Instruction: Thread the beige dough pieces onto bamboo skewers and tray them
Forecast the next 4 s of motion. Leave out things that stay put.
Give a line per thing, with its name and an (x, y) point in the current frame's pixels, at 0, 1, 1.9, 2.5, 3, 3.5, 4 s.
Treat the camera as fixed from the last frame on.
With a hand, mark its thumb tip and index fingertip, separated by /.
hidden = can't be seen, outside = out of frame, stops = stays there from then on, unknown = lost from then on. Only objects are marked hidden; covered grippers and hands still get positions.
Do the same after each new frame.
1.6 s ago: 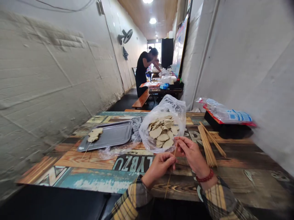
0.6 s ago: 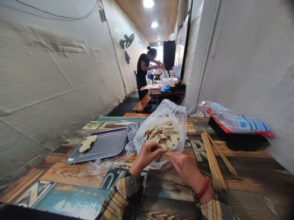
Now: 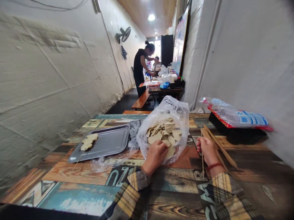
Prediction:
bamboo skewer: (203, 157) (188, 172) (180, 176) stops
flat beige dough piece: (164, 144) (164, 145) (159, 141) stops
left hand: (167, 149)/(167, 150) (164, 144)/(161, 144) (159, 143)/(158, 140) (160, 143)/(159, 141) (160, 144)/(158, 142) (160, 145)/(160, 144) (161, 146)/(161, 144)
right hand: (199, 139)/(198, 140) (176, 148)/(171, 144) (169, 159)/(164, 152) stops

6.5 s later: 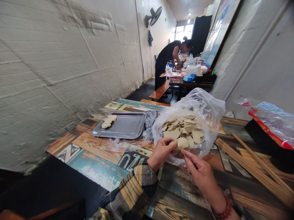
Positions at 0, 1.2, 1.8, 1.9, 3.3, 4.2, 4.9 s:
bamboo skewer: (197, 182) (199, 182) (193, 181) (193, 181) (201, 181) (198, 178) (191, 176)
flat beige dough piece: (182, 143) (185, 144) (181, 144) (181, 144) (185, 145) (185, 147) (180, 150)
left hand: (180, 142)/(179, 147) (179, 140)/(181, 143) (176, 138)/(175, 141) (176, 137)/(176, 140) (170, 137)/(170, 134) (170, 133)/(166, 132) (172, 135)/(171, 131)
right hand: (186, 158)/(181, 151) (186, 155)/(182, 155) (181, 157)/(178, 157) (181, 158)/(178, 158) (189, 152)/(187, 157) (186, 155)/(184, 160) (183, 158)/(180, 162)

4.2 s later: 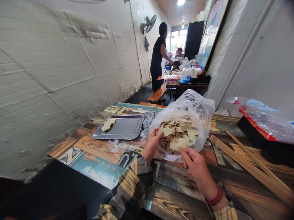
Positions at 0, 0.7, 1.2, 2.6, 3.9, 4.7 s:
bamboo skewer: (191, 172) (185, 170) stops
flat beige dough piece: (179, 144) (175, 147) (175, 147) (177, 146) (174, 147) (174, 147)
left hand: (165, 132)/(162, 131) (167, 133)/(167, 130) (167, 134)/(167, 130) (170, 138)/(169, 135) (167, 134)/(165, 136) (166, 135)/(164, 136)

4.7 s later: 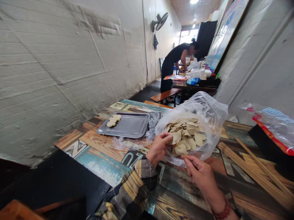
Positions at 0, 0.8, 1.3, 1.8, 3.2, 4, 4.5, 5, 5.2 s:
flat beige dough piece: (176, 137) (176, 138) (177, 138) (178, 139) (179, 140) (177, 138) (178, 140) (180, 142) (178, 140)
left hand: (175, 137)/(171, 137) (175, 137)/(171, 138) (175, 138)/(173, 138) (175, 139)/(174, 139) (180, 143)/(179, 140) (178, 139)/(178, 139) (179, 140)/(179, 142) (182, 143)/(181, 145) (179, 140)/(179, 143)

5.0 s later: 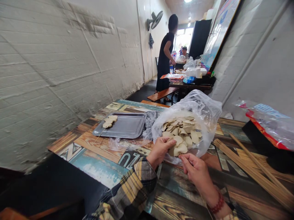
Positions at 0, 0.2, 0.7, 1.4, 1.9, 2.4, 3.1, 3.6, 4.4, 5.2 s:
bamboo skewer: (190, 176) (189, 176) (190, 176) (192, 174) (194, 172) (207, 170) (203, 170) (205, 170) (205, 171) (203, 169)
flat beige dough piece: (181, 149) (178, 147) (179, 149) (182, 151) (187, 152) (200, 146) (195, 147) (197, 146) (196, 147) (194, 147)
flat beige dough piece: (176, 141) (174, 139) (176, 140) (179, 142) (181, 144) (196, 138) (193, 138) (196, 137) (194, 137) (192, 138)
left hand: (178, 141)/(177, 144) (175, 139)/(175, 142) (177, 140)/(177, 144) (179, 142)/(180, 143) (185, 150)/(183, 146) (168, 134)/(169, 133) (177, 146)/(177, 145) (174, 144)/(176, 144) (174, 145)/(174, 143) (176, 146)/(174, 147)
right hand: (181, 156)/(179, 161) (180, 157)/(177, 161) (181, 156)/(178, 162) (183, 155)/(180, 162) (183, 153)/(184, 157) (198, 147)/(200, 154) (195, 147)/(196, 152) (197, 147)/(198, 152) (196, 147)/(196, 151) (195, 147)/(195, 151)

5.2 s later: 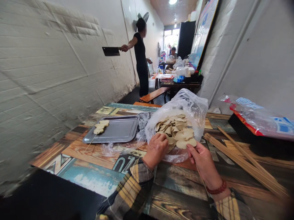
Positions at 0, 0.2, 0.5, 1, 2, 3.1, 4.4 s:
bamboo skewer: (195, 164) (195, 163) (194, 163) (194, 164) (192, 167) (182, 170) (183, 170)
flat beige dough piece: (187, 144) (186, 143) (186, 144) (186, 145) (182, 148) (174, 155) (175, 154)
flat beige dough piece: (184, 135) (184, 135) (184, 136) (182, 137) (179, 139) (170, 146) (171, 145)
left hand: (170, 145)/(168, 146) (169, 145)/(168, 147) (165, 140)/(167, 141) (160, 131)/(161, 132) (163, 134)/(160, 134) (162, 135)/(161, 130) (165, 139)/(166, 131)
right hand: (187, 144)/(188, 148) (186, 144)/(188, 149) (186, 144)/(188, 150) (186, 145)/(188, 151) (183, 149)/(185, 155) (174, 156)/(175, 162) (175, 155)/(176, 160)

